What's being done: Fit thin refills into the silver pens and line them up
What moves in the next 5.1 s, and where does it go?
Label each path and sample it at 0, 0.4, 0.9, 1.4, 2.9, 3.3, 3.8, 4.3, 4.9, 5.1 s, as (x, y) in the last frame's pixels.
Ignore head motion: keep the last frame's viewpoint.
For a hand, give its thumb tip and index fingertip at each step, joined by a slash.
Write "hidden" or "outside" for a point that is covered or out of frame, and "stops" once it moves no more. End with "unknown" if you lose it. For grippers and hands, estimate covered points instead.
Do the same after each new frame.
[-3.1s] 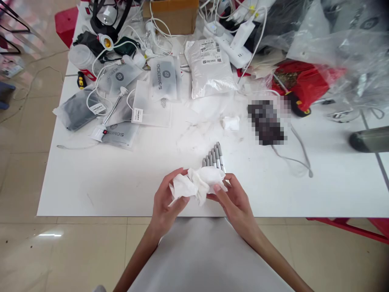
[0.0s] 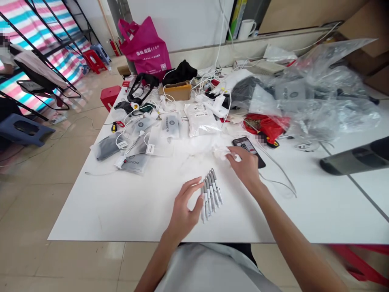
large crumpled white tissue: (234, 156) (270, 162) (322, 170) (318, 166) stops
small white tissue wad: (219, 152) (215, 147) (313, 164) hidden hidden hidden hidden hidden hidden hidden
bunch of silver pens: (212, 193) (212, 193) (212, 193) (212, 193) (209, 187) stops
silver pen: (202, 203) (202, 203) (202, 203) (202, 203) (200, 191) (200, 190) (200, 188) stops
left hand: (202, 198)/(205, 185) (169, 201)/(171, 195) (160, 195)/(160, 194) (191, 210)/(190, 193) (221, 208)/(215, 181) (213, 215)/(209, 185) (212, 211)/(210, 182) (212, 209)/(211, 182) (206, 211)/(203, 183) (206, 211)/(203, 183)
right hand: (228, 156)/(225, 152) (219, 153)/(216, 150) (306, 169)/(313, 163) (270, 181)/(272, 175) (218, 206)/(215, 191) (219, 208)/(216, 190) (220, 205)/(216, 188) (218, 206)/(215, 186) stops

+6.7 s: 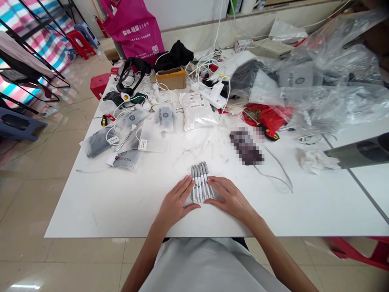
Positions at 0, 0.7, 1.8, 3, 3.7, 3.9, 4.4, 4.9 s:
silver pen: (194, 183) (193, 183) (193, 183) (193, 183) (191, 179) (188, 176) (179, 162) (190, 156)
left hand: (199, 207)/(196, 181) (199, 206)/(196, 180) (199, 206)/(196, 180) (193, 188)/(192, 176) (190, 185)/(191, 178) (186, 184)/(187, 178) (180, 164)/(180, 160) (189, 159)/(191, 153)
right hand: (208, 200)/(207, 181) (205, 199)/(205, 179) (207, 200)/(207, 179) (208, 197)/(207, 174) (209, 193)/(207, 174) (209, 192)/(208, 173) (212, 188)/(209, 172) (198, 160)/(195, 157)

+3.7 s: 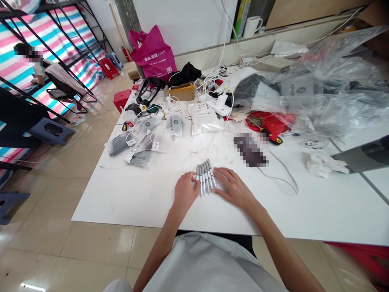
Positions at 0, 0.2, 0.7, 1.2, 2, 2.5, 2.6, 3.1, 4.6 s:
silver pen: (197, 176) (194, 174) (186, 158) (197, 155) (197, 156) (191, 157) stops
left hand: (196, 181)/(197, 176) (193, 181)/(194, 175) (187, 160)/(187, 156) (195, 157)/(197, 153) (190, 152)/(194, 148) (184, 148)/(188, 148) stops
right hand: (213, 190)/(212, 172) (214, 189)/(212, 171) (216, 185)/(213, 170) (204, 159)/(201, 157) (205, 161)/(203, 160) (209, 160)/(204, 160) (208, 160)/(204, 160) (206, 163)/(203, 164) (211, 174)/(207, 171)

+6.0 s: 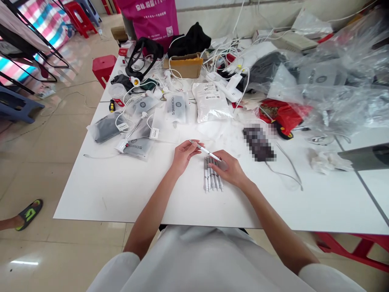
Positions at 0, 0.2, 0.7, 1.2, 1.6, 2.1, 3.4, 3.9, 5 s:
silver pen: (207, 152) (207, 152) (212, 150) (211, 151) (212, 152) (212, 153) (220, 154) (221, 154) (223, 157)
left hand: (197, 143)/(199, 142) (196, 142)/(199, 142) (205, 146)/(206, 143) (203, 146)/(205, 146) (205, 147)/(206, 142) (203, 148)/(204, 147) (212, 165)/(213, 154) (213, 165)/(213, 155) (213, 165)/(215, 158)
right hand: (211, 165)/(211, 158) (209, 164)/(208, 155) (218, 156)/(213, 154) (217, 157)/(211, 154) (216, 157)/(212, 154) (216, 158)/(212, 155) (212, 167)/(220, 161) (215, 166)/(220, 161) (217, 168)/(226, 168)

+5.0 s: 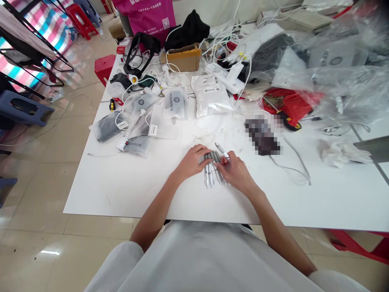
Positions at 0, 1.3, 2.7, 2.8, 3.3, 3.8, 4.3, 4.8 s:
silver pen: (222, 152) (221, 151) (226, 149) (227, 149) (223, 146) (221, 146) (220, 145) (221, 143)
left hand: (212, 160)/(214, 153) (213, 161)/(217, 156) (217, 165)/(222, 158) (218, 165)/(224, 158) (215, 161)/(220, 154) (209, 159)/(216, 152) (210, 160)/(215, 154) (209, 155)/(212, 145)
right hand: (216, 164)/(226, 163) (217, 163)/(222, 159) (222, 162)/(229, 162) (221, 162)/(230, 162) (218, 160)/(228, 161) (215, 159)/(226, 160) (215, 159)/(225, 159) (216, 150)/(225, 155)

